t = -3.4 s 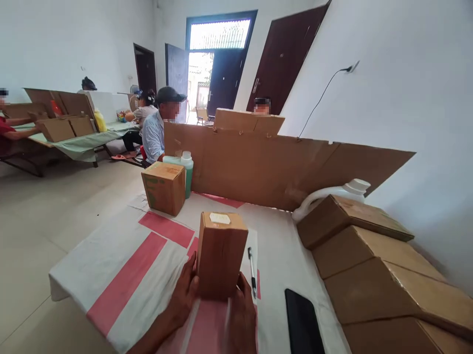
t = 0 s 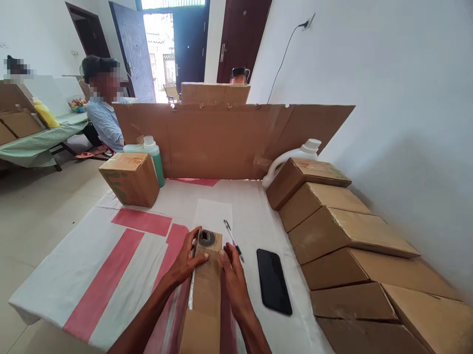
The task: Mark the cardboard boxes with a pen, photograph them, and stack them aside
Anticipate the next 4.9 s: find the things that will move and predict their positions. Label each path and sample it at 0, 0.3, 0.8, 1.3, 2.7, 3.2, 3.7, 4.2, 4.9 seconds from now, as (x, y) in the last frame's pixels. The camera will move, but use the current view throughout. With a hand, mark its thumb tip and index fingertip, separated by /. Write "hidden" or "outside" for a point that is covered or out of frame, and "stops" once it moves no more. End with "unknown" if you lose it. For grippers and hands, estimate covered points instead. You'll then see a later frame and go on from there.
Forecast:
narrow cardboard box with white label: (203, 293) (205, 285) (203, 299) (201, 288) (200, 296) (200, 300) (204, 295) (199, 300) (200, 307)
black smartphone: (274, 281) (274, 281) (274, 281) (274, 281) (271, 274) (266, 274) (241, 267) (207, 254) (212, 253)
left hand: (206, 257)/(201, 229) (204, 245)/(202, 231) (202, 242)/(203, 231) (200, 244)/(200, 233) (201, 250)/(200, 234) (200, 251)/(200, 235) (204, 254)/(202, 236) (202, 254)/(202, 234) (200, 252)/(202, 233)
right hand: (220, 253)/(222, 242) (211, 239)/(215, 232) (218, 241)/(217, 235) (234, 237)/(241, 248) (249, 262)/(262, 260) (259, 275)/(265, 274) (254, 260)/(227, 258) (217, 242)/(197, 242) (223, 242)/(203, 240)

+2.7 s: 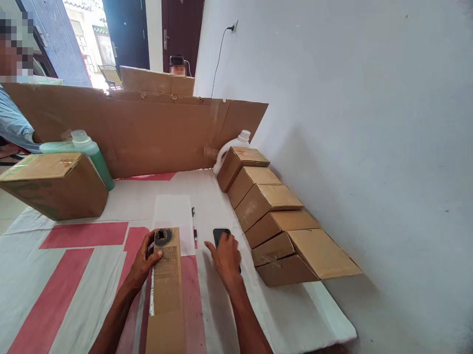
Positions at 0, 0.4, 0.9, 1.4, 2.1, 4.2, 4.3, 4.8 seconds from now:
narrow cardboard box with white label: (166, 292) (165, 298) (166, 292) (159, 299) (162, 305) (137, 256) (135, 248) (116, 249)
black smartphone: (225, 248) (221, 249) (194, 256) (161, 253) (169, 250) (219, 243) stops
left hand: (161, 248)/(160, 231) (161, 249)/(160, 233) (164, 252)/(162, 233) (162, 252)/(161, 232) (159, 251)/(162, 231) (125, 267)/(115, 247) (127, 262)/(120, 243) (115, 271)/(104, 257)
right hand: (207, 243)/(217, 238) (216, 252)/(221, 249) (206, 244)/(184, 250) (174, 237)/(154, 243) (179, 235)/(159, 239) (184, 233)/(160, 239) (182, 235)/(159, 237) (140, 262)/(148, 231)

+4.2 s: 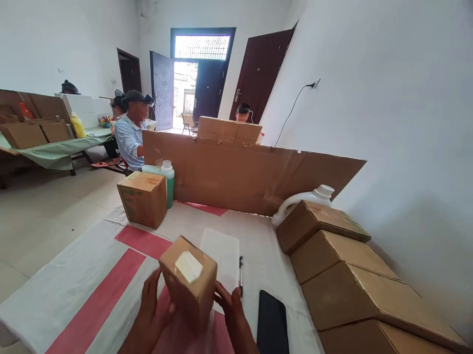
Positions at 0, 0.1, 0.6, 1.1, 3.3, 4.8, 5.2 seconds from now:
narrow cardboard box with white label: (188, 282) (188, 273) (173, 265) (135, 257) (127, 209) stops
cardboard box with torn corner: hidden hidden hidden hidden hidden (183, 275) (193, 281)
left hand: (172, 287)/(166, 262) (176, 284)/(171, 260) (165, 287)/(157, 267) (136, 278)/(127, 266) unknown
right hand: (237, 283)/(207, 275) (234, 283)/(206, 272) (187, 290)/(197, 259) unknown

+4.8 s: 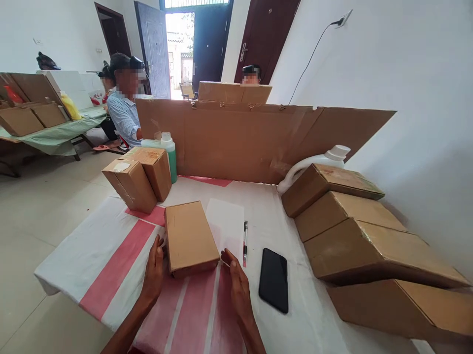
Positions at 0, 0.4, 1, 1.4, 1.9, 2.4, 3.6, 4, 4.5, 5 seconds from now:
cardboard box with torn corner: (190, 239) (199, 242) (213, 231) (217, 226) (211, 257) (200, 277) (204, 269) (204, 269) (204, 268) (208, 276)
black and clear pen: (245, 243) (245, 243) (245, 243) (245, 243) (245, 243) (245, 243) (267, 243) (269, 238) (247, 252) (247, 252)
black smartphone: (274, 279) (274, 279) (274, 279) (274, 279) (274, 279) (274, 279) (274, 279) (274, 279) (274, 274) (267, 270)
left hand: (161, 249)/(162, 236) (189, 294)/(184, 259) (218, 249)/(212, 219) (196, 207)/(201, 201) (209, 236)/(208, 217) (209, 247)/(210, 232) (221, 258)/(215, 229) (220, 254)/(214, 230) (220, 247)/(214, 228) (226, 258)/(219, 234)
right hand: (231, 260)/(223, 248) (237, 243)/(220, 243) (251, 232)/(239, 239) (251, 236)/(243, 238) (224, 282)/(231, 269) (233, 297)/(226, 292) (239, 238)/(237, 244) (257, 242)/(258, 249) (262, 267)/(274, 268) (260, 269)/(263, 269)

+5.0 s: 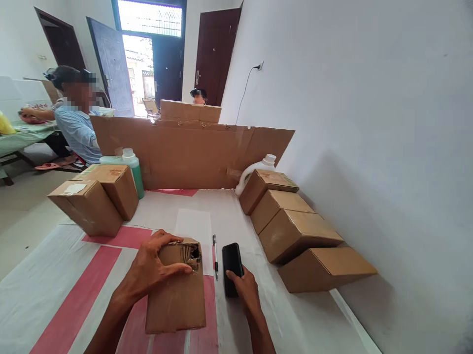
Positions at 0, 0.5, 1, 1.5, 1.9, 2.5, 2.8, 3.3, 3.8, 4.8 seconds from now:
cardboard box with torn corner: (177, 287) (173, 290) (160, 298) (163, 295) (163, 295) (173, 285) (174, 278) (176, 283) (177, 283) (175, 254)
black smartphone: (233, 268) (222, 283) (197, 298) (206, 295) (206, 292) (236, 266) (245, 258) (251, 269) (244, 267) (236, 263)
left hand: (192, 265)/(185, 243) (187, 266)/(185, 246) (181, 263)/(183, 253) (182, 265)/(186, 247) (184, 267)/(186, 246) (187, 259)/(183, 241) (188, 254)/(184, 239) (189, 257)/(185, 240) (189, 255)/(183, 239) (174, 218)/(177, 209)
right hand: (227, 269)/(230, 268) (246, 262)/(204, 267) (216, 271)/(177, 281) (226, 273)/(188, 287) (224, 272)/(186, 277) (238, 251)/(232, 260) (252, 256)/(240, 253) (262, 260)/(236, 253) (251, 262)/(235, 255) (233, 258)/(237, 254)

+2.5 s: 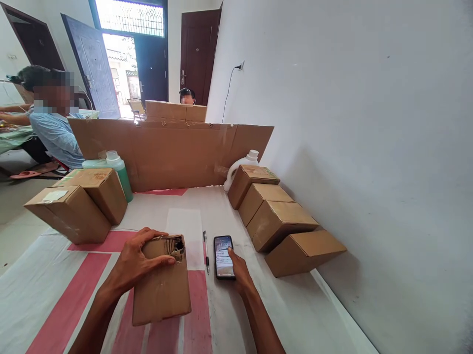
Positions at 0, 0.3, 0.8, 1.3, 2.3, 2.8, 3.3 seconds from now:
cardboard box with torn corner: (162, 281) (162, 274) (165, 279) (166, 279) (163, 251) (177, 276) (161, 265)
black smartphone: (224, 257) (230, 249) (233, 257) (228, 257) (224, 254) stops
left hand: (174, 254)/(170, 238) (175, 250)/(171, 236) (176, 253)/(172, 237) (176, 251)/(171, 236) (160, 217)/(164, 208) (143, 276)/(149, 259) (124, 282)/(121, 252)
right hand: (227, 243)/(222, 253) (238, 246)/(228, 244) (245, 248)/(223, 244) (237, 251)/(222, 247) (222, 250)/(226, 246) (190, 301)/(192, 273) (199, 270)/(183, 276)

